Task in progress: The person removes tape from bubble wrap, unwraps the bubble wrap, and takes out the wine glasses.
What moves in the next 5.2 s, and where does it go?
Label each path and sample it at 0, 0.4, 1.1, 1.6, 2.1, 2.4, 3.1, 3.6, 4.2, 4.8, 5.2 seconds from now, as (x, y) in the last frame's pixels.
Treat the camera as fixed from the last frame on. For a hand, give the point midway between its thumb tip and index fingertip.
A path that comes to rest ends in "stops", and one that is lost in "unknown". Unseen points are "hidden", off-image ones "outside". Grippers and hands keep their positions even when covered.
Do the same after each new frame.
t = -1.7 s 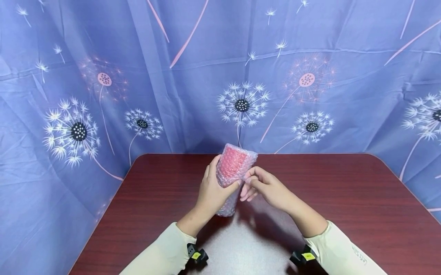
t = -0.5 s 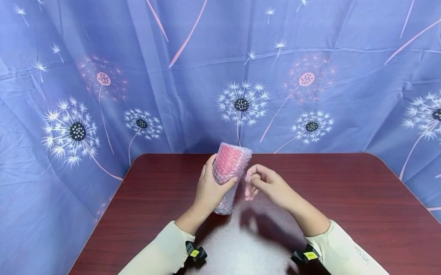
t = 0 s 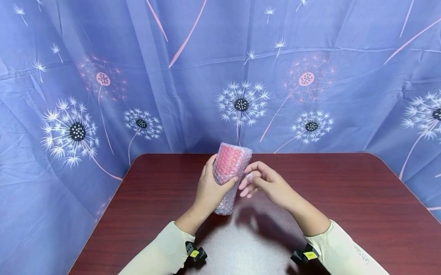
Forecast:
clear bubble wrap sheet: (229, 179) (229, 180) (231, 181) (235, 184) (243, 199) (242, 201) (223, 205) (215, 206) (226, 203) stops
red cylindrical glass: (229, 176) (229, 177) (231, 179) (236, 182) (244, 198) (242, 201) (225, 203) (218, 204) (228, 201) (234, 201) (232, 202)
right hand: (248, 176) (249, 175) (252, 173) (253, 169) (245, 181) (239, 184) (212, 194) (203, 196) (223, 184) stops

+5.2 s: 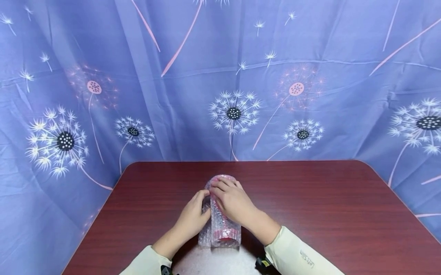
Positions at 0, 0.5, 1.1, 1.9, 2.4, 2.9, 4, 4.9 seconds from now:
red cylindrical glass: (225, 210) (225, 210) (227, 210) (229, 210) (231, 210) (233, 210) (236, 209) (240, 210)
right hand: (214, 194) (216, 198) (216, 198) (216, 198) (219, 197) (221, 197) (227, 196) (229, 196)

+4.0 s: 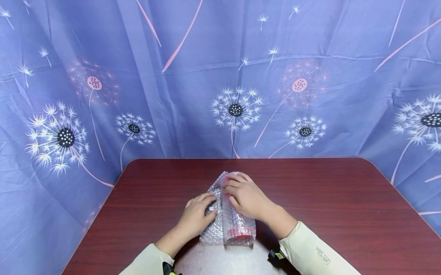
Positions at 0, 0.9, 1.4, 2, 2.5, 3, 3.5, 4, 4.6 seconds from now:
red cylindrical glass: (238, 207) (242, 207) (244, 207) (245, 207) (247, 207) (248, 208) (249, 207) stops
right hand: (228, 194) (231, 194) (233, 193) (234, 194) (236, 194) (238, 194) (241, 194) stops

